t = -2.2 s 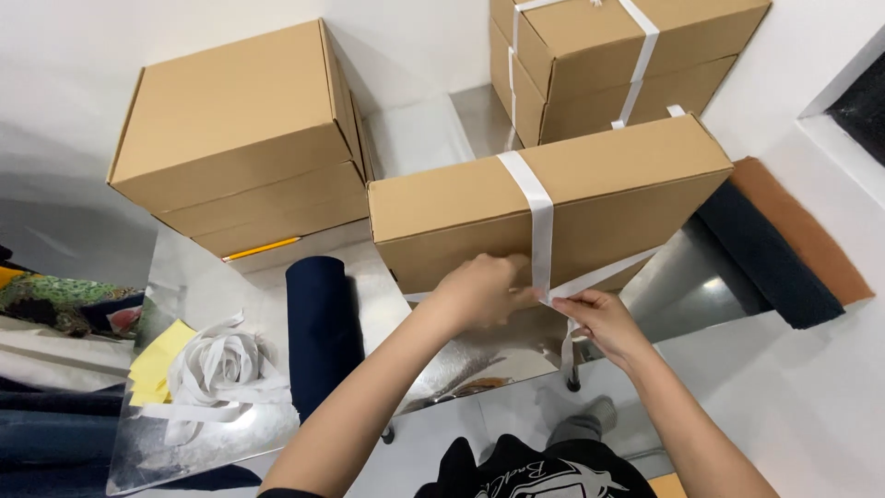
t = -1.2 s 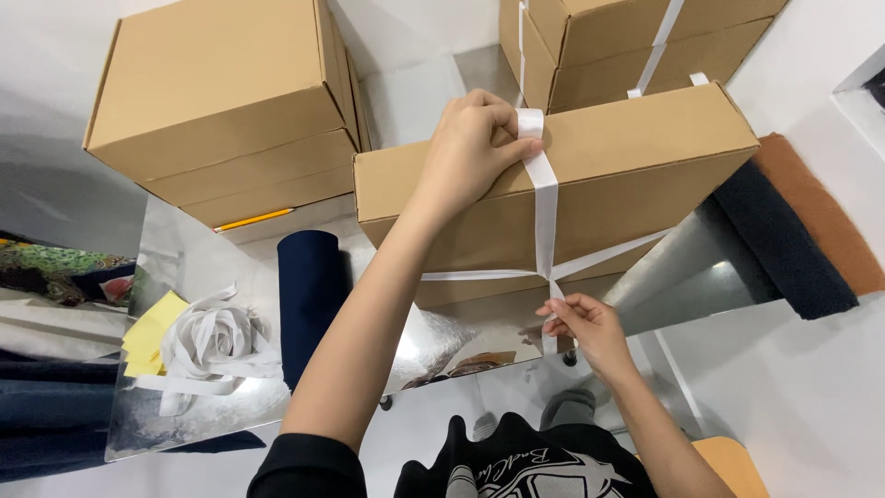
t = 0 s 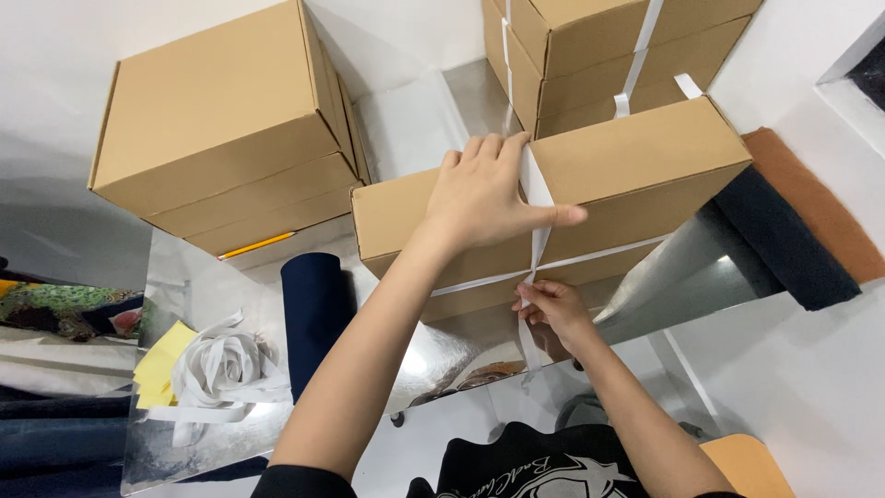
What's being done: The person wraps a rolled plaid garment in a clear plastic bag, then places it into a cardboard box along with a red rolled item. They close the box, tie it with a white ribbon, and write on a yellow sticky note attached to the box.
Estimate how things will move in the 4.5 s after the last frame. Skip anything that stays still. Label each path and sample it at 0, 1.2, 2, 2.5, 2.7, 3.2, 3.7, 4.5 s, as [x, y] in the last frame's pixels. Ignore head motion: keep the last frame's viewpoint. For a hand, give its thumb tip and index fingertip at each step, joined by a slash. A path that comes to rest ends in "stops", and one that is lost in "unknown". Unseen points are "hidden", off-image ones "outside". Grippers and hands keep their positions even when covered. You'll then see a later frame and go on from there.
flat brown cardboard box: [546, 214] [519, 271] [451, 423] [479, 317] [487, 306] [501, 261] [511, 260] [509, 257]
white ribbon length: [534, 263] [497, 297] [409, 351] [463, 263] [472, 273] [488, 254] [505, 251] [510, 247]
left hand: [579, 220]/[522, 140] [456, 249]/[471, 165] [403, 446]/[427, 339] [446, 389]/[469, 330] [468, 369]/[496, 354] [523, 347]/[531, 321] [520, 305]/[507, 276] [516, 299]/[510, 276]
right hand: [517, 287]/[518, 294] [518, 339]/[508, 347] [521, 170]/[497, 168] [504, 130]/[499, 137] [519, 131]/[502, 137] [541, 208]/[529, 187] [547, 330]/[542, 312] [531, 380]/[522, 383]

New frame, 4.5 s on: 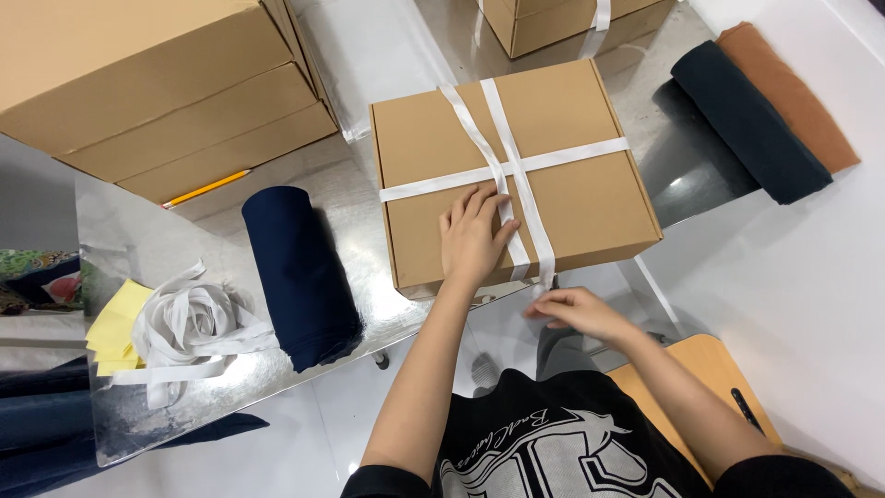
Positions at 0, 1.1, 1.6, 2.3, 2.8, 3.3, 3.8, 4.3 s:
left hand: [516, 223]/[507, 200] [504, 185]/[504, 173] [500, 193]/[503, 180] [497, 195]/[487, 178] [494, 192]/[487, 180] [492, 198]/[489, 196] [494, 198]/[493, 194] [492, 194]/[499, 194]
right hand: [534, 304]/[525, 309] [462, 41]/[454, 50] [461, 30]/[449, 22] [486, 94]/[477, 82] [487, 80]/[482, 86] [486, 72]/[494, 83] [510, 114]/[505, 89] [527, 257]/[518, 247]

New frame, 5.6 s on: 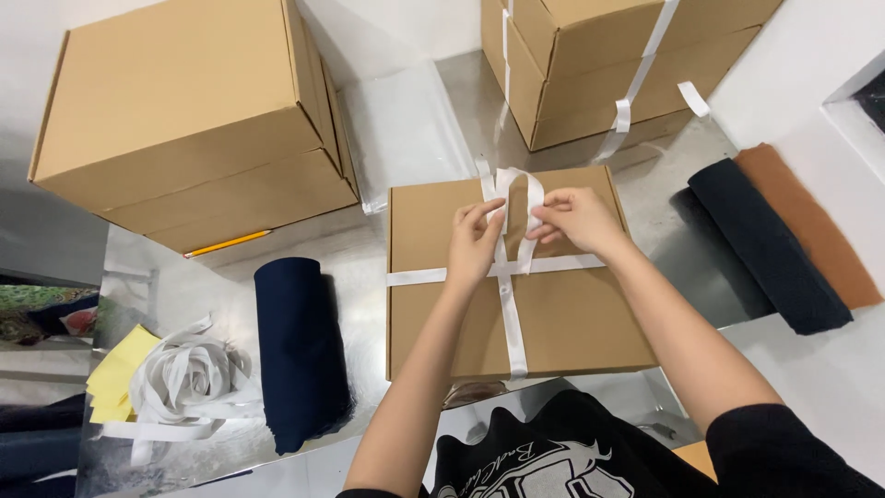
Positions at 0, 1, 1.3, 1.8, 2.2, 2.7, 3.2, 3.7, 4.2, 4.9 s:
left hand: [500, 215]/[502, 202] [488, 261]/[493, 255] [489, 261]/[492, 256] [496, 259]/[499, 256] [507, 258]/[509, 254] [511, 237]/[507, 242] [521, 287]/[512, 270] [513, 286]/[504, 271] [501, 267]/[495, 263] [519, 285]/[514, 284]
right hand: [532, 212]/[535, 210] [516, 186]/[513, 188] [510, 201]/[510, 207] [511, 194]/[513, 197] [513, 196]/[515, 197] [512, 204]/[511, 207] [519, 225]/[522, 225] [517, 230]/[518, 223] [515, 237]/[510, 219] [524, 246]/[515, 216]

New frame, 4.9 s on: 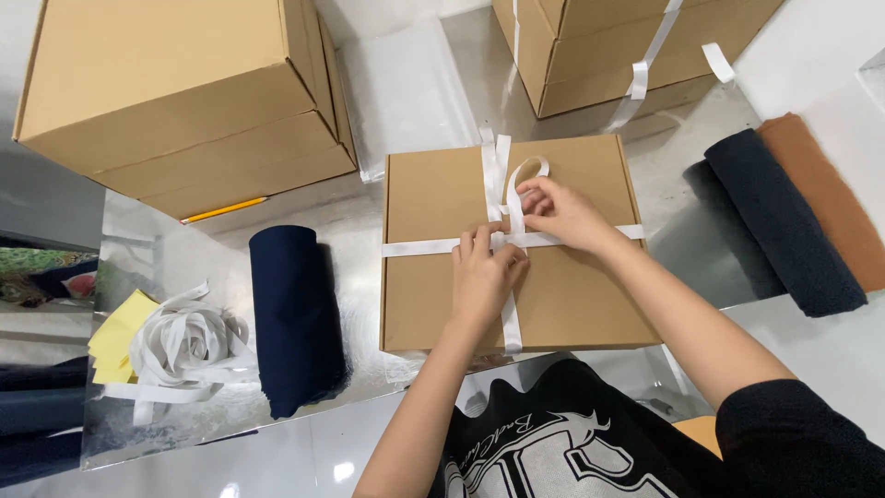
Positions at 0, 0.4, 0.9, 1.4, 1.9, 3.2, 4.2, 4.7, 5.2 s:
white ribbon length: [509, 235] [507, 243] [506, 255] [510, 248] [510, 245] [508, 263] [513, 240] [510, 234] [508, 244]
left hand: [522, 264]/[516, 263] [530, 284]/[526, 268] [495, 303]/[500, 288] [502, 307]/[503, 277] [511, 287]/[506, 258] [491, 303]/[494, 279] [487, 236]/[480, 225] [500, 207]/[489, 208] [484, 154]/[458, 141]
right hand: [528, 223]/[520, 191] [525, 287]/[518, 283] [528, 371]/[521, 383] [510, 377]/[503, 377] [547, 296]/[539, 284] [508, 348]/[492, 333] [503, 274]/[493, 265] [504, 259]/[497, 247] [485, 154]/[497, 153]

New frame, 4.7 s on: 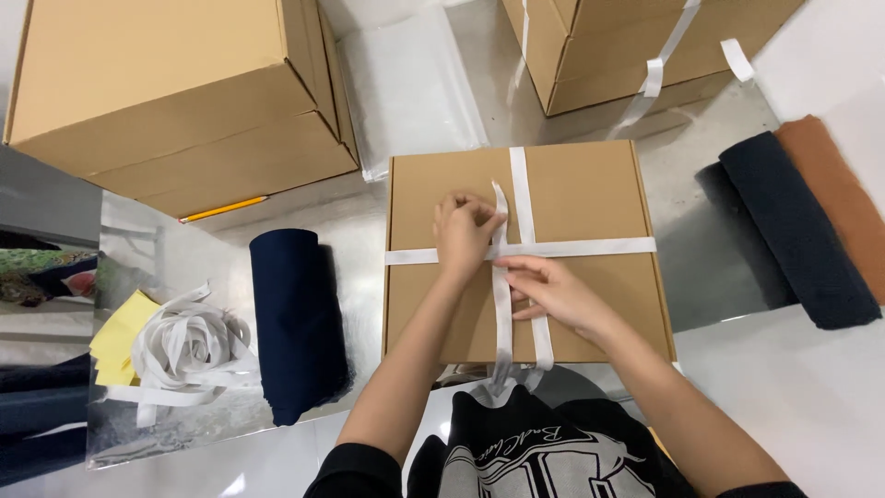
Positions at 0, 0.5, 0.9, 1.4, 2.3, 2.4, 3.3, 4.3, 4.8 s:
white ribbon length: [514, 249] [511, 258] [519, 258] [521, 257] [525, 261] [522, 261] [516, 252] [538, 271] [540, 264]
left hand: [504, 219]/[492, 220] [488, 167]/[462, 152] [524, 272]/[510, 273] [533, 283]/[518, 275] [556, 273]/[547, 284] [552, 275]/[546, 286] [513, 271]/[506, 278] [517, 273]/[525, 272] [517, 268]/[533, 268]
right hand: [507, 277]/[500, 262] [489, 162]/[502, 161] [493, 143]/[498, 147] [494, 146]/[502, 153] [504, 140]/[512, 151] [504, 141]/[510, 152] [610, 114]/[599, 129] [632, 282]/[621, 292] [669, 323]/[663, 336]

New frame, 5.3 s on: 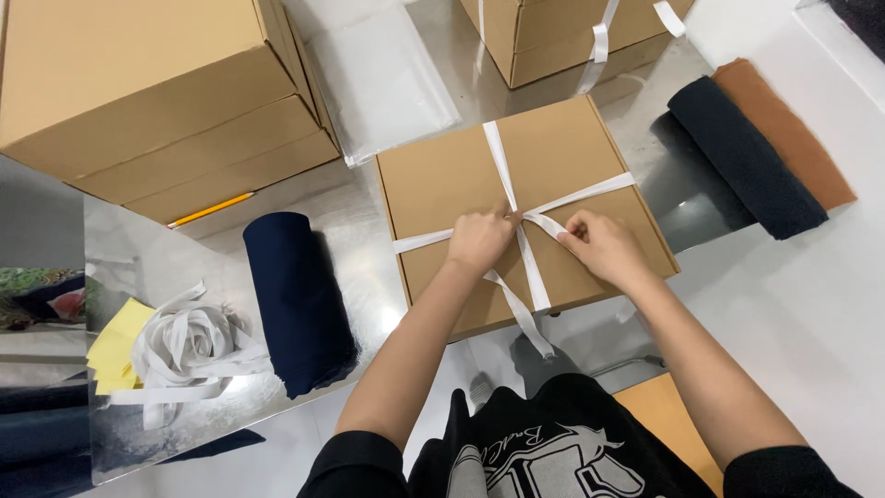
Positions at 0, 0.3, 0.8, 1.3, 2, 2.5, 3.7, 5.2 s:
left hand: [501, 225]/[515, 223] [498, 226]/[516, 223] [501, 231]/[492, 232] [491, 178]/[493, 191] [520, 190]/[521, 201] [519, 197]/[523, 193] [529, 209]/[529, 196] [525, 198]/[520, 188]
right hand: [562, 240]/[570, 236] [555, 251]/[555, 260] [579, 211]/[571, 215] [567, 182]/[560, 189] [536, 185]/[530, 204] [528, 203]/[515, 202] [528, 215]/[516, 203] [532, 208]/[527, 198]

